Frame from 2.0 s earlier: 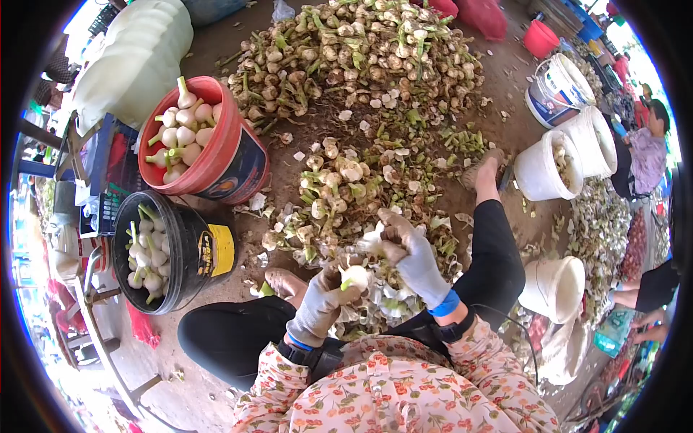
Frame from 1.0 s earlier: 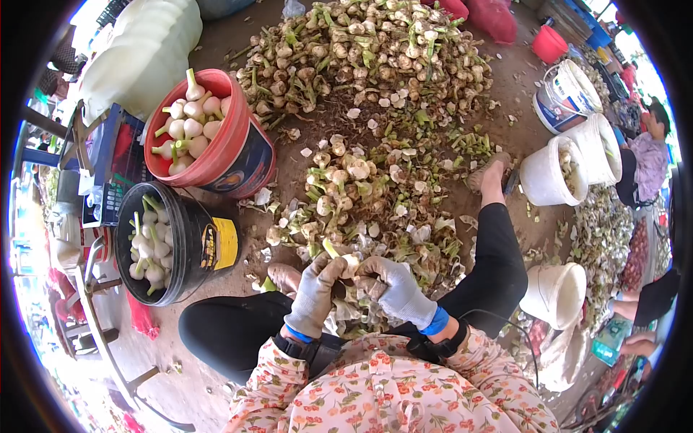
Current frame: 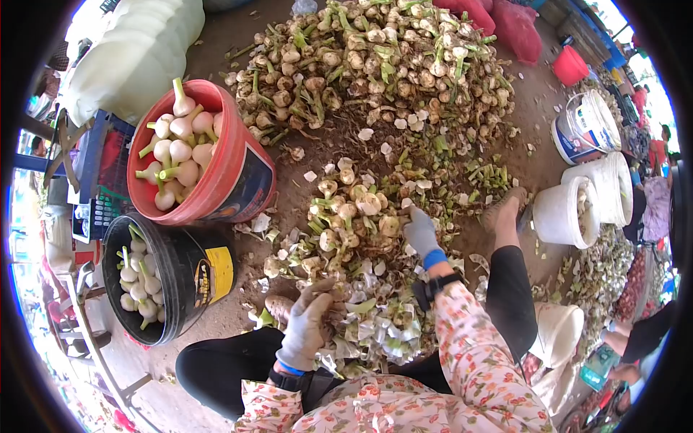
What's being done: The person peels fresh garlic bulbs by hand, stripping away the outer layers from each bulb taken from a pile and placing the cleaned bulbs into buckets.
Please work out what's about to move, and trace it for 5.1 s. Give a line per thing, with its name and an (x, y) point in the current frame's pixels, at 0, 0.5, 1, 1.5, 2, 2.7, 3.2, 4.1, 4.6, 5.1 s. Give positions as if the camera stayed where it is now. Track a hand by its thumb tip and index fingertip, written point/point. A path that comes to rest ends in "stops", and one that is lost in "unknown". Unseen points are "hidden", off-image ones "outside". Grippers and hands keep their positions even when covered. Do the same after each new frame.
garlic bulb with green stem: hidden (371, 311) (359, 315) (362, 306) (344, 331) (153, 184) (164, 157) stops
left hand: (327, 297)/(330, 282) (385, 344)/(373, 317) (359, 368)/(372, 325) (362, 347)/(350, 311) (346, 355)/(366, 337) (146, 263)/(179, 229) (338, 293)/(349, 286) (389, 354)/(375, 333) (368, 355)/(371, 330) (375, 351)/(365, 326)
right hand: (403, 221)/(404, 213) (389, 319)/(388, 309) (398, 340)/(395, 329) (405, 342)/(398, 326) (406, 374)/(388, 362) (406, 298)/(407, 290) (389, 263)/(389, 249) (390, 342)/(386, 332) (404, 341)/(385, 325) (387, 342)/(386, 305)

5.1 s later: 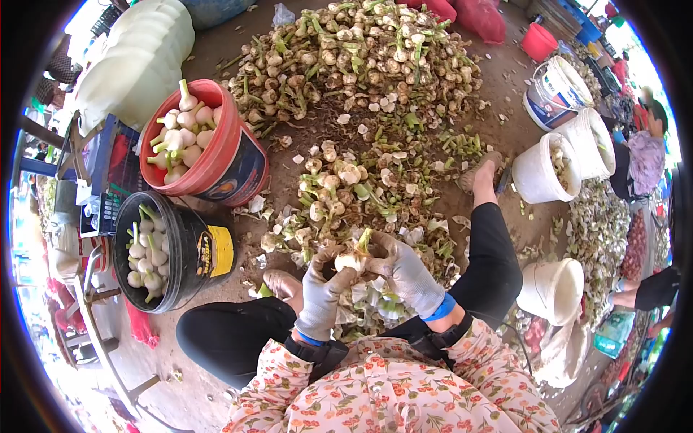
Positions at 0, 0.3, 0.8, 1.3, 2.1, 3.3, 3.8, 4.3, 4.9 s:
small garlic bulb with thin stem: (351, 263) (356, 263) (356, 261) (351, 265) (356, 275) (381, 236) hidden hidden hidden
garlic bulb with long pale stem: hidden hidden hidden hidden hidden hidden hidden (334, 235) (370, 262)
left hand: (352, 270)/(342, 250) (337, 268)/(348, 256) (341, 266)/(344, 248) (341, 266)/(337, 249) (365, 286)/(347, 239) (341, 305)/(337, 286) (305, 239)/(304, 231) (336, 229)/(341, 226) (380, 282)/(363, 247)
right hand: (362, 260)/(361, 235) (370, 264)/(359, 234) (366, 260)/(358, 255) (378, 257)/(369, 249) (373, 264)/(367, 251) (374, 250)/(374, 224) (452, 292)/(451, 270) (372, 264)/(375, 245) (376, 251)/(376, 245)

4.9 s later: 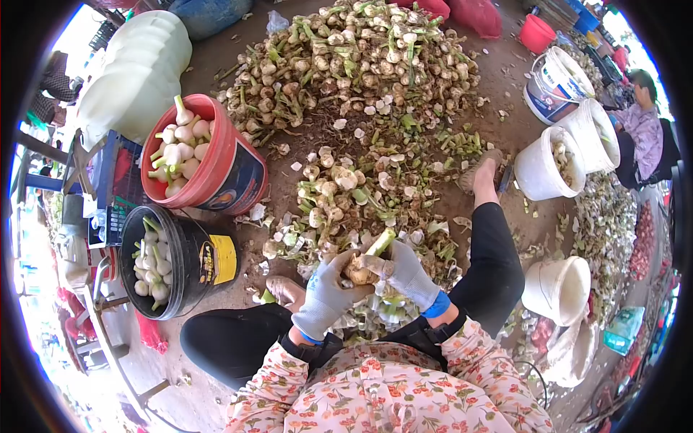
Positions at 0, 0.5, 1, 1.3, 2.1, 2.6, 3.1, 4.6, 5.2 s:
garlic bulb with long pale stem: (360, 270) (345, 278) (343, 267) (342, 275) (231, 261) (140, 278) stops
garlic bulb with slender stem: hidden hidden hidden hidden hidden hidden (304, 246) (306, 264) (283, 266)
left hand: (370, 290)/(353, 254) (330, 276)/(348, 262) (341, 280)/(333, 251) (331, 285)/(331, 260) (200, 268)/(213, 257) (249, 245)/(266, 239) (318, 265)/(301, 235) (317, 273)/(305, 243) (259, 256)/(289, 246)
right hand: (364, 259)/(366, 253) (369, 272)/(364, 266) (364, 261)/(360, 257) (359, 269)/(354, 276) (387, 281)/(390, 276) (337, 210)/(331, 202) (322, 207)/(314, 212) (325, 282)/(319, 279) (336, 308)/(334, 294)

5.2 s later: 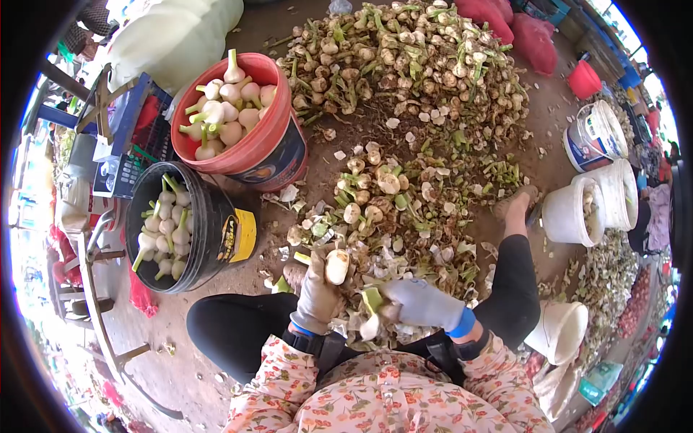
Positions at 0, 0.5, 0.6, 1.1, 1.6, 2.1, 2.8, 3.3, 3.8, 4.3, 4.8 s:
garlic bulb with slender stem: (336, 266) (351, 276) (357, 280) (350, 283) (303, 265) hidden hidden hidden hidden hidden hidden
garlic bulb with green stem: hidden hidden hidden hidden hidden hidden hidden hidden (370, 253) (371, 267) (353, 263)
left hand: (313, 251)/(344, 245) (361, 275)/(352, 256) (367, 280)/(356, 261) (361, 279)/(357, 263) (280, 252)/(306, 249) (289, 232)/(304, 225) (339, 247)/(346, 242) (357, 261)/(362, 256) (384, 263)/(366, 235) (386, 287)/(379, 250) (334, 250)/(373, 256)
right hand: (379, 317)/(375, 302) (364, 281)/(362, 274) (368, 281)/(364, 276) (365, 284)/(368, 282) (368, 311)/(365, 305) (372, 222)/(368, 217) (397, 227)/(398, 221) (390, 242)/(386, 224) (387, 239)/(382, 232) (386, 262)/(383, 258) (390, 262)/(385, 256)

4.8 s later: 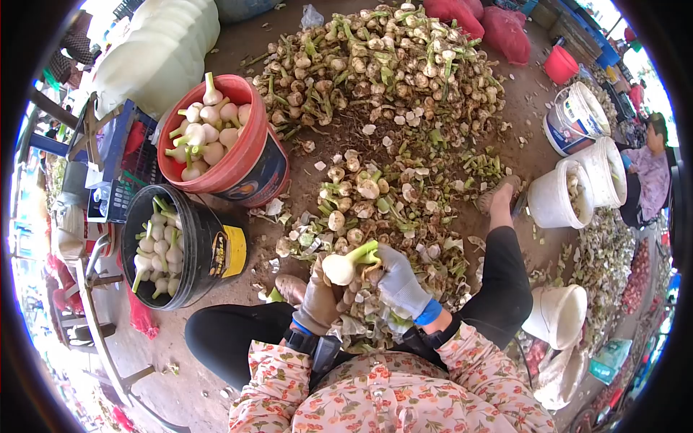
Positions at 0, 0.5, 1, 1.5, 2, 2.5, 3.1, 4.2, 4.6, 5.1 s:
garlic bulb with green stem: (339, 268) (345, 264) (320, 263) (269, 211) (238, 117) stops
large garlic bulb with long stem: (368, 188) (368, 188) (368, 188) (368, 188) (369, 197) (358, 258) (352, 272) (349, 279) (317, 266) (329, 253)
left hand: (315, 256)/(353, 258) (346, 265)/(344, 247) (313, 256)/(332, 251) (239, 206)/(257, 199) (318, 233)/(334, 238) (368, 274)/(351, 234) (329, 271)/(358, 252) (332, 273)/(357, 254) (335, 265)/(338, 259) (309, 255)/(328, 245)
right hand: (370, 262)/(364, 257) (369, 274)/(362, 265) (386, 300)/(374, 287) (399, 266)/(404, 254) (369, 201)/(375, 193) (366, 245)/(368, 238) (377, 260)/(368, 251) (405, 266)/(384, 262) (410, 306)/(381, 286) (371, 279)/(373, 258)

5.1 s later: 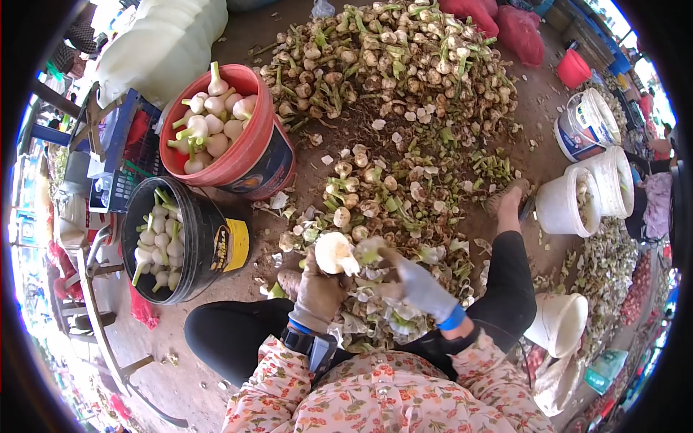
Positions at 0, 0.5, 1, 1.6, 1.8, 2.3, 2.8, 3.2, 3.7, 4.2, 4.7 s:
large garlic bulb with long stem: (334, 252) (263, 193) (230, 125) stops
garlic bulb with curved green stem: hidden hidden (345, 229) (358, 263) (360, 268) (346, 262) (345, 268) (358, 286) (343, 268) (265, 196) (241, 87)
left hand: (313, 255)/(334, 244) (235, 201)/(259, 189) (308, 234)/(314, 232) (371, 278)/(356, 238) (374, 288)/(360, 242) (329, 260)/(362, 253) (350, 279)/(348, 253) (356, 278)/(364, 265) (324, 261)/(347, 256) (244, 209)/(264, 197) (334, 253)/(326, 237)
right hand: (377, 284)/(379, 260) (388, 262)/(394, 254) (341, 226)/(351, 219) (362, 246)/(363, 249) (375, 259)/(371, 254) (375, 273)/(373, 257) (378, 290)/(372, 290) (404, 296)/(386, 284) (417, 309)/(397, 280) (416, 274)/(418, 263) (363, 236)/(362, 230)

